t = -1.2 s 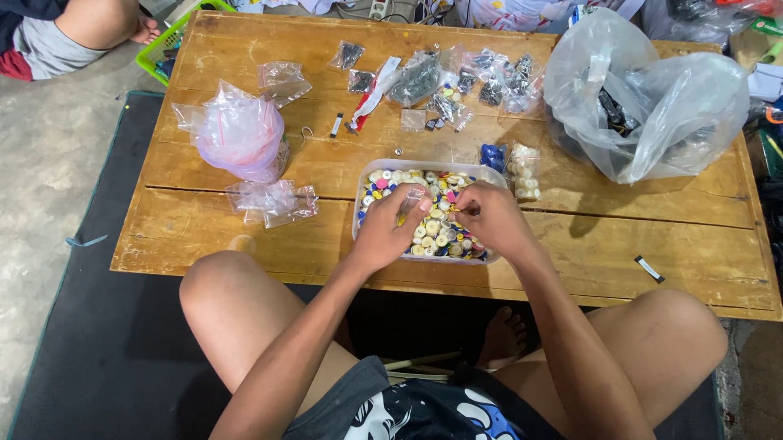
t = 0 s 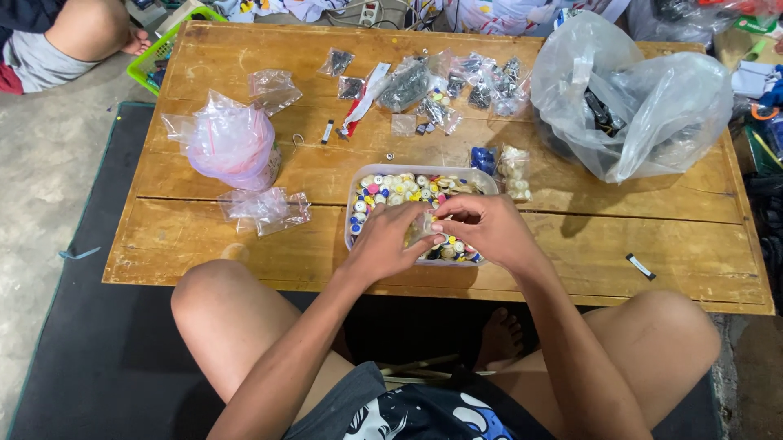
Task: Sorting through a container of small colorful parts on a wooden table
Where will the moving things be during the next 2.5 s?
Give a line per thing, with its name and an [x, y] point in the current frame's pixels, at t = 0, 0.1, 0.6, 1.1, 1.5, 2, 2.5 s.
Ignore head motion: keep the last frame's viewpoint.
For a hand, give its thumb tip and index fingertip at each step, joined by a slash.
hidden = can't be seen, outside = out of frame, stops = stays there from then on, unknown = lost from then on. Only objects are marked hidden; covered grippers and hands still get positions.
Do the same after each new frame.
small clear plastic bag: [423, 227] [424, 226] [415, 205] [400, 193] [392, 191] [401, 194] [426, 215]
left hand: [437, 239]/[434, 207] [439, 239]/[436, 208] [433, 216]/[428, 199] [412, 196]/[409, 183] [404, 191]/[407, 179] [415, 196]/[413, 182] [430, 229]/[428, 200]
right hand: [442, 230]/[437, 216] [444, 228]/[437, 215] [456, 201]/[449, 198] [448, 199]/[441, 196] [422, 203]/[415, 194] [438, 202]/[428, 197] [449, 210]/[437, 199]

